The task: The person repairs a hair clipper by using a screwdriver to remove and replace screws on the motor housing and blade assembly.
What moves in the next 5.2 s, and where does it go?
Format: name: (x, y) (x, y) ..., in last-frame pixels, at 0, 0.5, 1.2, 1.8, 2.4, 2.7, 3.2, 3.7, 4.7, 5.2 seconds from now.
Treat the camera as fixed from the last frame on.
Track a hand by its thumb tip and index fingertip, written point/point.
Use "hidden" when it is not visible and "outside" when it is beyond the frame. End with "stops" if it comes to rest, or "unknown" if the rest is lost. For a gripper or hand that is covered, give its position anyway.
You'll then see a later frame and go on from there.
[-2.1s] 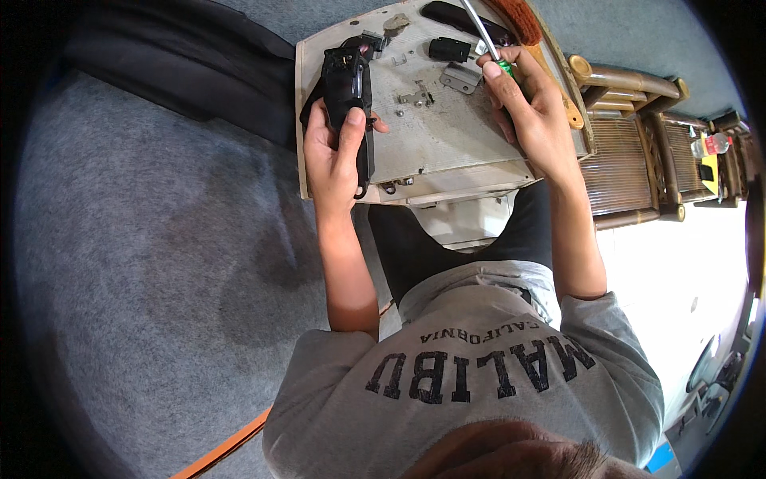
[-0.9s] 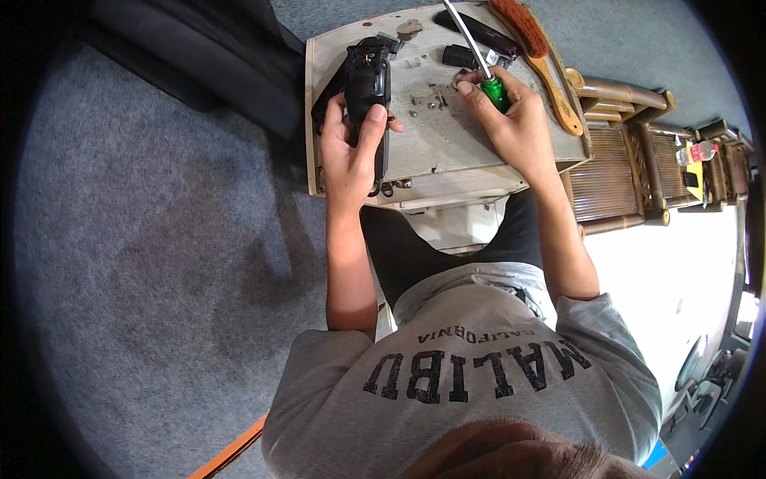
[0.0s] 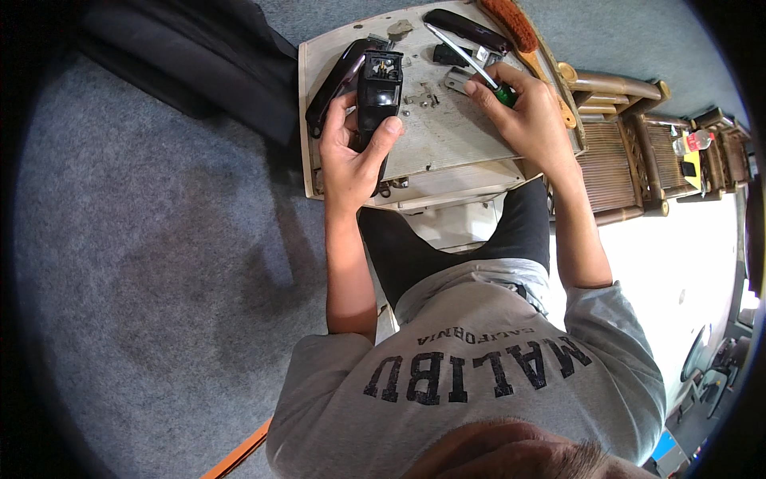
black hair clipper body: (377, 114) (380, 115) (356, 109) (363, 109) (362, 110) (358, 108) (360, 112) (361, 110) (390, 115) (391, 115)
green-handled screwdriver: (488, 80) (499, 72) (544, 69) (495, 46) (496, 38) (435, 48) (415, 44) (449, 41) (452, 65) (448, 80)
small metal spring: (408, 61) (408, 61) (408, 61) (408, 61) (408, 61) (408, 61) (405, 54) (402, 48) (409, 76) (410, 80)
left hand: (397, 120)/(374, 96) (399, 123)/(376, 96) (371, 107)/(360, 96) (378, 108)/(365, 94) (379, 109)/(365, 94) (374, 105)/(364, 93) (377, 106)/(366, 93) (375, 104)/(370, 96) (418, 125)/(406, 101) (423, 125)/(404, 95)
right hand: (472, 86)/(481, 82) (482, 84)/(485, 92) (521, 56)/(512, 69) (492, 52)/(478, 31) (484, 46)/(486, 38) (426, 59)/(427, 45) (406, 58)/(413, 47) (415, 57)/(413, 53) (422, 81)/(424, 63) (422, 90)/(429, 79)

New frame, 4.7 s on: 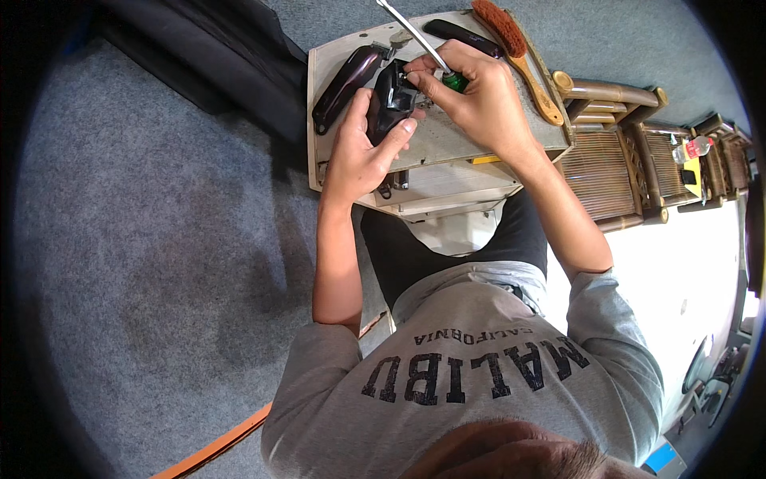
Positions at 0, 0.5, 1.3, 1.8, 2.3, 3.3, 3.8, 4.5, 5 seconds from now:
black hair clipper body: (388, 113) (389, 113) (382, 113) (379, 111) (377, 113) (400, 130) (396, 135) stops
green-handled screwdriver: (443, 67) (439, 80) (435, 88) (436, 88) (429, 95) (439, 96) (439, 98) (417, 110) (420, 124)
small metal spring: (405, 77) (405, 80) (400, 86) (399, 85) hidden hidden (402, 97) hidden hidden
left hand: (413, 122)/(403, 101) (418, 122)/(401, 96) (407, 111)/(401, 102) (408, 106)/(399, 100) (399, 100)/(396, 104) (397, 100)/(401, 106) (385, 101)/(399, 110) (383, 102)/(395, 97) (386, 111)/(395, 92)
right hand: (416, 81)/(418, 66) (416, 89)/(422, 80) (414, 96)/(416, 82) (415, 94)/(418, 83) (412, 104)/(412, 91) (420, 108)/(417, 97) (418, 104)/(416, 94) (420, 123)/(423, 109) (418, 132)/(422, 119)

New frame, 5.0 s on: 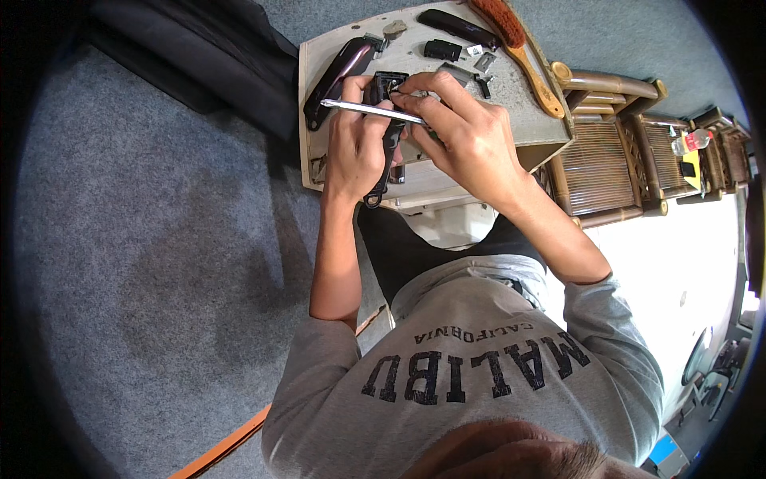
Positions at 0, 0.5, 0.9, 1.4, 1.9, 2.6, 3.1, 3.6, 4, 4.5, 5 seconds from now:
green-handled screwdriver: (415, 119) (429, 96) (436, 82) (419, 90) (438, 74) (430, 69) (425, 84) (433, 73) (439, 74) (417, 86) (419, 78)
left hand: (380, 106)/(389, 86) (386, 103)/(387, 84) (388, 100)/(388, 88) (393, 100)/(388, 86) (398, 101)/(390, 92) (387, 91)/(397, 92) (379, 87)/(395, 92) (382, 85)/(397, 93) (372, 85)/(400, 104) (377, 89)/(403, 105) (391, 87)/(402, 102)
right hand: (414, 127)/(418, 114) (419, 109)/(420, 94) (415, 93)/(415, 83) (419, 104)/(422, 92) (411, 92)/(406, 83) (400, 84)/(403, 72) (410, 91)/(407, 78) (403, 83)/(405, 81) (412, 82)/(410, 73) (427, 91)/(426, 78) (411, 92)/(406, 79)

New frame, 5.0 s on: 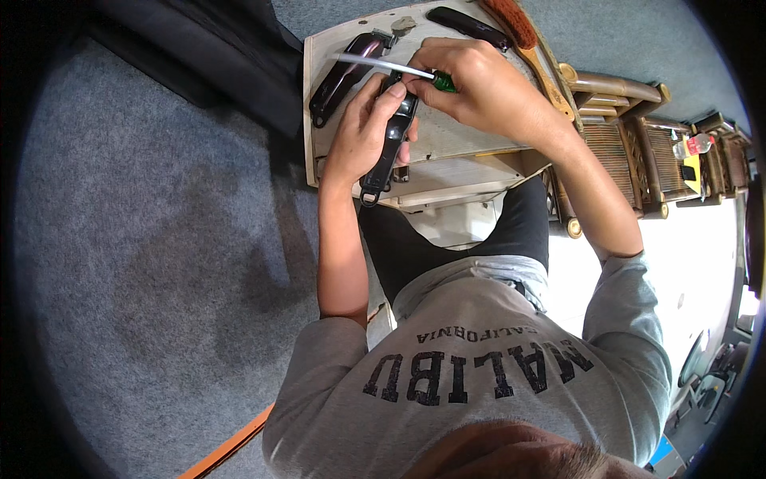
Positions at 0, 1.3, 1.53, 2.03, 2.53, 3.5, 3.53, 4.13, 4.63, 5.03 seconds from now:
black hair clipper body: (394, 132) (400, 131) (401, 132) (401, 134) (400, 133) (394, 130) (393, 130) (390, 116) (389, 119) (398, 133)
green-handled screwdriver: (429, 77) (429, 71) (424, 78) (421, 84) (429, 90) (452, 87) (453, 88) (457, 89) (450, 91) (439, 91)
left hand: (399, 85)/(410, 101) (406, 94)/(405, 95) (405, 94)/(402, 95) (401, 97)/(400, 98) (394, 93)/(401, 84) (417, 95)/(411, 107) (418, 96)/(410, 108) (424, 99)/(409, 108) (415, 94)/(412, 98) (405, 90)/(409, 94)
right hand: (420, 91)/(415, 77) (416, 85)/(431, 78) (413, 89)/(429, 79) (412, 89)/(431, 83) (420, 101)/(428, 85) (422, 96)/(424, 97) (421, 96)/(422, 97) (428, 98)/(430, 91) (429, 100)/(428, 83) (424, 100)/(420, 81)

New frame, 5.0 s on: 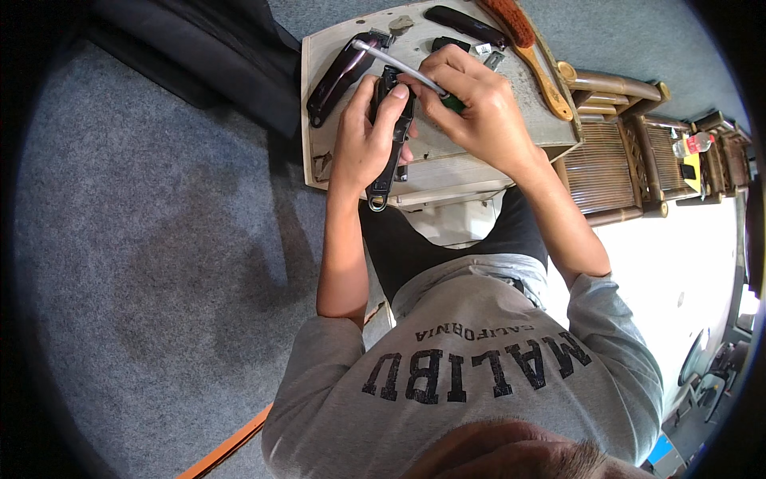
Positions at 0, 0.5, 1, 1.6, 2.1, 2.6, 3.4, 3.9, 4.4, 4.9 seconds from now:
black hair clipper body: (397, 132) (398, 138) (402, 143) (407, 156) (406, 156) (407, 156) (399, 167) (403, 165) (407, 165) (413, 164)
green-handled screwdriver: (438, 90) (418, 118) (436, 157) (449, 140) (451, 130) (441, 120) (428, 124) (438, 118) (436, 123) (445, 106)
left hand: (403, 88)/(408, 92) (387, 110)/(408, 105) (399, 130)/(389, 108) (390, 123)/(402, 117) (384, 121)/(407, 121) (395, 122)/(406, 115) (384, 119)/(418, 127) (383, 115)/(418, 118) (380, 116)/(418, 127) (394, 119)/(423, 124)
right hand: (423, 99)/(419, 80) (424, 130)/(409, 106) (416, 153)/(406, 127) (426, 144)/(414, 114) (429, 144)/(424, 121) (436, 131)/(427, 108) (428, 138)/(406, 117) (425, 140)/(419, 114) (422, 135)/(428, 120) (434, 116)/(440, 107)

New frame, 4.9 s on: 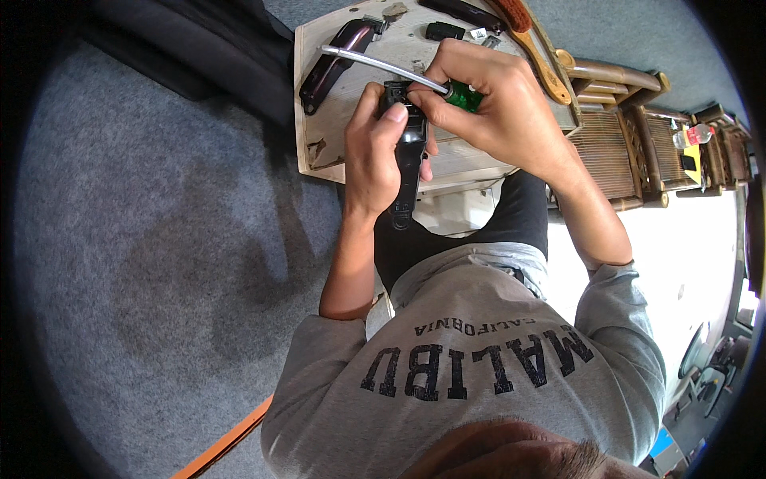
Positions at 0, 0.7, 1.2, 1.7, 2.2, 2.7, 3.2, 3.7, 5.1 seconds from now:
black hair clipper body: (408, 148) (384, 134) (377, 117) (379, 119) (375, 118) (378, 115) (381, 119) (381, 117) (374, 116)
green-handled screwdriver: (439, 89) (486, 60) (516, 55) (522, 56) (515, 55) (543, 39) (501, 65) (502, 63) (450, 63)
left hand: (387, 102)/(417, 108) (368, 80)/(393, 101) (355, 56)/(388, 93) (355, 68)/(391, 93) (344, 68)/(387, 89) (345, 68)/(393, 89) (350, 71)/(387, 87) (350, 72)/(387, 85) (339, 67)/(391, 87)
right hand: (429, 98)/(434, 90) (461, 45)/(453, 55) (502, 40)/(488, 40) (512, 39)/(496, 38) (502, 39)/(489, 38) (506, 34)/(508, 43) (481, 73)/(489, 64) (487, 63)/(491, 65) (432, 74)/(447, 67)

